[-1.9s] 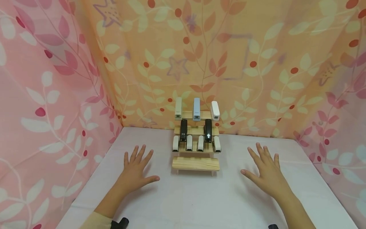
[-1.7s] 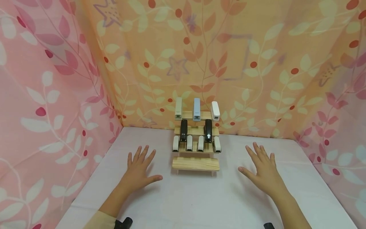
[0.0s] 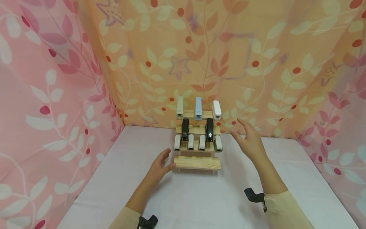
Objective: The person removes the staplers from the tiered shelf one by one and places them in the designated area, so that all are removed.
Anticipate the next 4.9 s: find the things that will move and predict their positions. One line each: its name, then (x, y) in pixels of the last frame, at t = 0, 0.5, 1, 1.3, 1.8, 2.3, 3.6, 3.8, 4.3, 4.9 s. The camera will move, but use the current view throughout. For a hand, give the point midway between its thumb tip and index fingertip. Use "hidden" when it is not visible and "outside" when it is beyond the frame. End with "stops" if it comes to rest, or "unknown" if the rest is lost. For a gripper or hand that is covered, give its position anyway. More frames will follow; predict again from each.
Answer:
white stapler: (217, 109) (217, 109) (217, 109) (217, 108) (217, 108) (217, 109) (232, 120) (235, 125) (241, 134) (243, 138)
right hand: (234, 123) (226, 115) (220, 109) (216, 110) (215, 112) (219, 113) (236, 126) (239, 130) (246, 140) (248, 144)

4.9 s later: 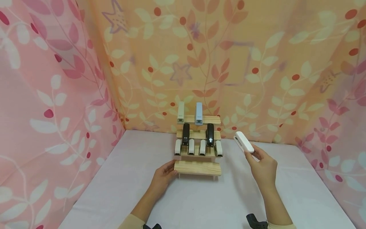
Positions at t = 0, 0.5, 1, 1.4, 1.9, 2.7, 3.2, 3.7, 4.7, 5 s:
white stapler: (244, 142) (243, 145) (242, 150) (241, 154) (240, 158) stops
right hand: (249, 149) (248, 151) (247, 155) (245, 158) (244, 161) (240, 166) (239, 168) (239, 167) (229, 154) (226, 144)

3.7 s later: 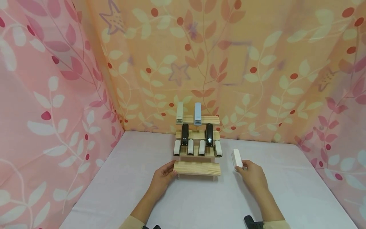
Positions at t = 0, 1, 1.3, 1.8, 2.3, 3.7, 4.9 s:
light blue stapler: (198, 113) (198, 113) (198, 113) (198, 113) (198, 113) (198, 112) (206, 113)
right hand: (239, 166) (228, 154) (225, 144) (212, 127) (202, 116) (194, 118) (212, 115)

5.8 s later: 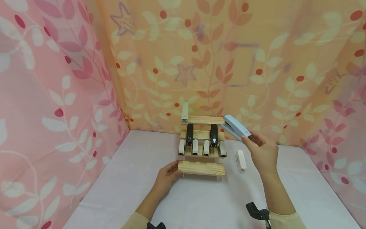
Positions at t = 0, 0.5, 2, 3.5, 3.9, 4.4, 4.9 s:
light blue stapler: (236, 128) (251, 137) (264, 151) (258, 160) (257, 160) stops
right hand: (245, 134) (262, 144) (272, 157) (263, 164) (260, 167) (257, 169) (256, 171)

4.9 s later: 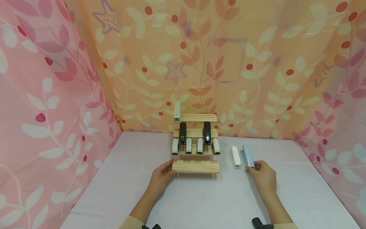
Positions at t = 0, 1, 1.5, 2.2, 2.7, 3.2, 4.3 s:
right hand: (250, 167) (252, 166) (253, 161) (237, 147) (208, 135) (188, 120) (176, 114)

